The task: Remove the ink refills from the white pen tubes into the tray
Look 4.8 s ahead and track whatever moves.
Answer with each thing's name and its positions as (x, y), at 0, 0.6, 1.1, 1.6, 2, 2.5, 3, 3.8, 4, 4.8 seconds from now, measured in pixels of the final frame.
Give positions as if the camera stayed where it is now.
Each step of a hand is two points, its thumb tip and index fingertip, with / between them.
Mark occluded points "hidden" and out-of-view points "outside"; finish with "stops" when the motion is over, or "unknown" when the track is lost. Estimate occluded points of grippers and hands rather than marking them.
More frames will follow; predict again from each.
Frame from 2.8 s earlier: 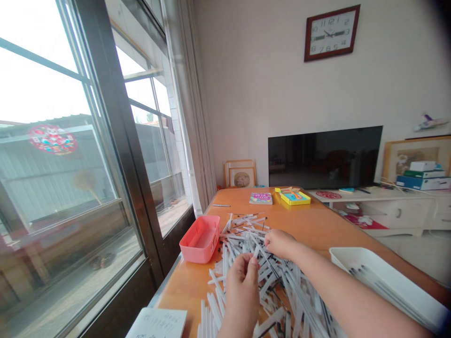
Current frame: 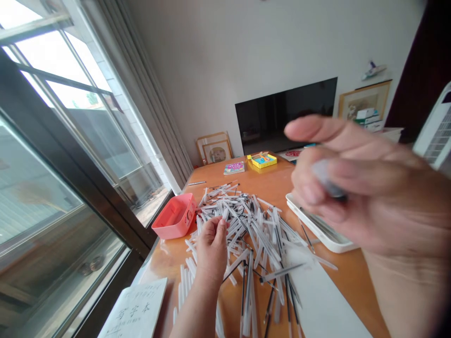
white pen tube: (223, 218) (227, 222) (227, 220) (218, 226) (222, 226) (222, 228) (224, 224) (218, 223) (217, 221) (225, 223)
left hand: (226, 220)/(226, 221) (228, 222)/(233, 226) (228, 223)/(233, 226) (233, 226)/(233, 229) (232, 227)/(232, 236) (236, 231)/(235, 230) (229, 223)/(236, 231) (221, 222)/(226, 227) (219, 222)/(224, 226) (226, 223)/(234, 227)
right hand: (298, 168)/(280, 150) (241, 204)/(242, 204) (241, 209)/(240, 206) (231, 219)/(232, 220) (233, 214)/(237, 225) (240, 212)/(238, 216) (238, 207)/(239, 209) (248, 238)/(243, 239) (245, 241)/(240, 245) (235, 209)/(234, 214)

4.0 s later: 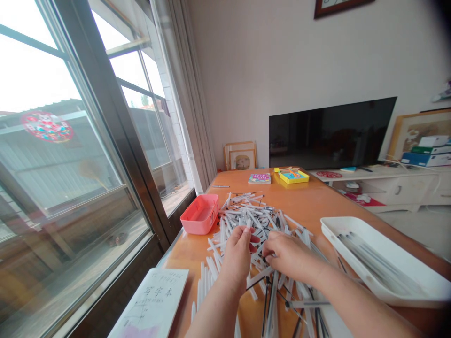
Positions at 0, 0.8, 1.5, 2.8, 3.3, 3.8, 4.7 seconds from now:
white pen tube: (248, 226) (258, 230) (262, 233) (269, 239) stops
left hand: (252, 228)/(254, 234) (261, 230)/(265, 236) (265, 233)/(270, 241) (271, 241)/(273, 251) (272, 241)/(274, 252) (274, 241)/(274, 252) (270, 244)/(271, 255)
right hand: (273, 255)/(266, 258) (271, 219)/(269, 223) (273, 222)/(271, 228) (273, 228)/(283, 238) stops

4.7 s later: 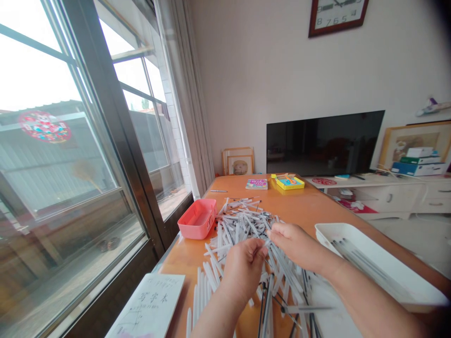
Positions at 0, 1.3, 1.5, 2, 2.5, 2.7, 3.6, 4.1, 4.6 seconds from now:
white pen tube: (266, 245) (232, 228) (230, 229) (223, 228) (222, 229) (228, 232) (235, 232) (236, 232) (249, 224)
translucent pen cap: hidden hidden hidden (265, 246) (256, 244) (254, 241) (256, 235) (256, 233) (270, 221)
left hand: (266, 249)/(267, 260) (238, 227)/(238, 230) (236, 227)/(235, 231) (228, 224)/(227, 231) (224, 224)/(223, 230) (225, 224)/(224, 231) (233, 226)/(228, 231) stops
right hand: (269, 231)/(282, 243) (277, 270)/(273, 267) (276, 269)/(273, 263) (269, 245)/(270, 243) (263, 242)/(260, 242) (260, 241)/(258, 242) (258, 232)/(257, 237) (259, 229)/(258, 235) (278, 216)/(273, 220)

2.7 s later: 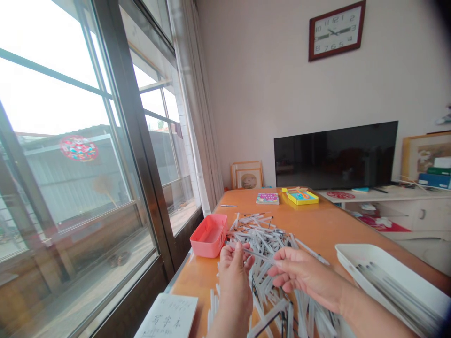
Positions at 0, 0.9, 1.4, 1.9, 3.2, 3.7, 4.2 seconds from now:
white pen tube: (243, 251) (251, 251) (252, 251) (264, 243) (289, 245) (287, 250) (357, 244)
translucent pen cap: (271, 261) (273, 254) (272, 253) (286, 240) (303, 229) hidden hidden
left hand: (241, 242)/(239, 250) (248, 245)/(243, 249) (251, 244)/(244, 249) (250, 244)/(247, 248) (270, 252)/(276, 271) (269, 251)/(269, 268) (269, 252)/(266, 265)
right hand: (278, 262)/(275, 263) (275, 252)/(274, 257) (276, 249)/(275, 254) (295, 235)/(289, 239) (296, 232)/(294, 233) (302, 238)/(301, 238) (368, 252)/(367, 265)

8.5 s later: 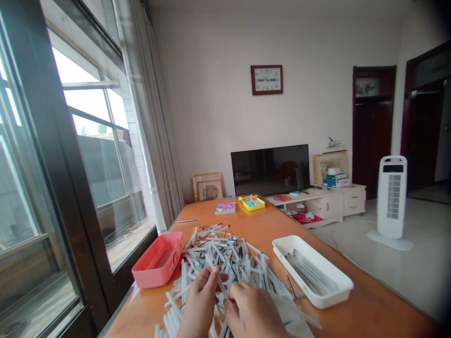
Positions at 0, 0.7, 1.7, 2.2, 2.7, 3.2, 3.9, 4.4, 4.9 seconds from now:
white pen tube: (211, 266) (227, 279) (228, 279) (231, 289) (238, 297) (241, 300) (233, 301) (210, 284) (205, 282)
left hand: (222, 267)/(223, 277) (232, 272)/(235, 291) (231, 269)/(228, 304) (228, 276)/(239, 306) (236, 287)/(244, 317) (240, 293)/(251, 318) (234, 287)/(243, 306) (208, 264)/(217, 295) (204, 265)/(210, 293)
right hand: (233, 304)/(231, 305) (253, 261)/(247, 270) (253, 259)/(249, 256) (265, 252)/(260, 258) (258, 257)/(254, 264) (255, 260)/(252, 271) (251, 266)/(245, 268) (257, 269)/(253, 267) (242, 303)/(238, 309)

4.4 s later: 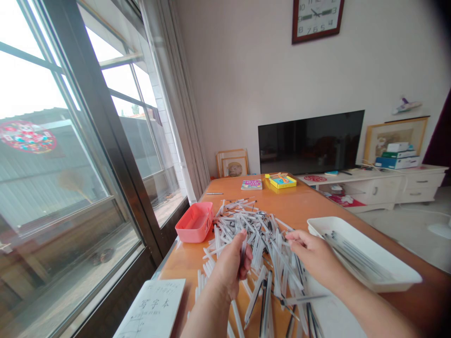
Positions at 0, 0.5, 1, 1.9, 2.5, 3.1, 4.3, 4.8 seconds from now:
white pen tube: (244, 247) (238, 245) (236, 244) (247, 245) (255, 246) (257, 247) (261, 249) (266, 251)
left hand: (241, 231)/(250, 257) (237, 231)/(243, 254) (236, 230)/(243, 252) (246, 233)/(255, 257) (255, 238)/(266, 258) (261, 237)/(270, 257) (261, 240)/(272, 262) (266, 244)/(273, 267)
right hand: (290, 241)/(285, 239) (274, 268)/(269, 271) (268, 281)/(267, 283) (281, 231)/(285, 235) (277, 231)/(279, 233) (275, 232)/(273, 233) (271, 240)/(266, 238) (270, 240)/(277, 253)

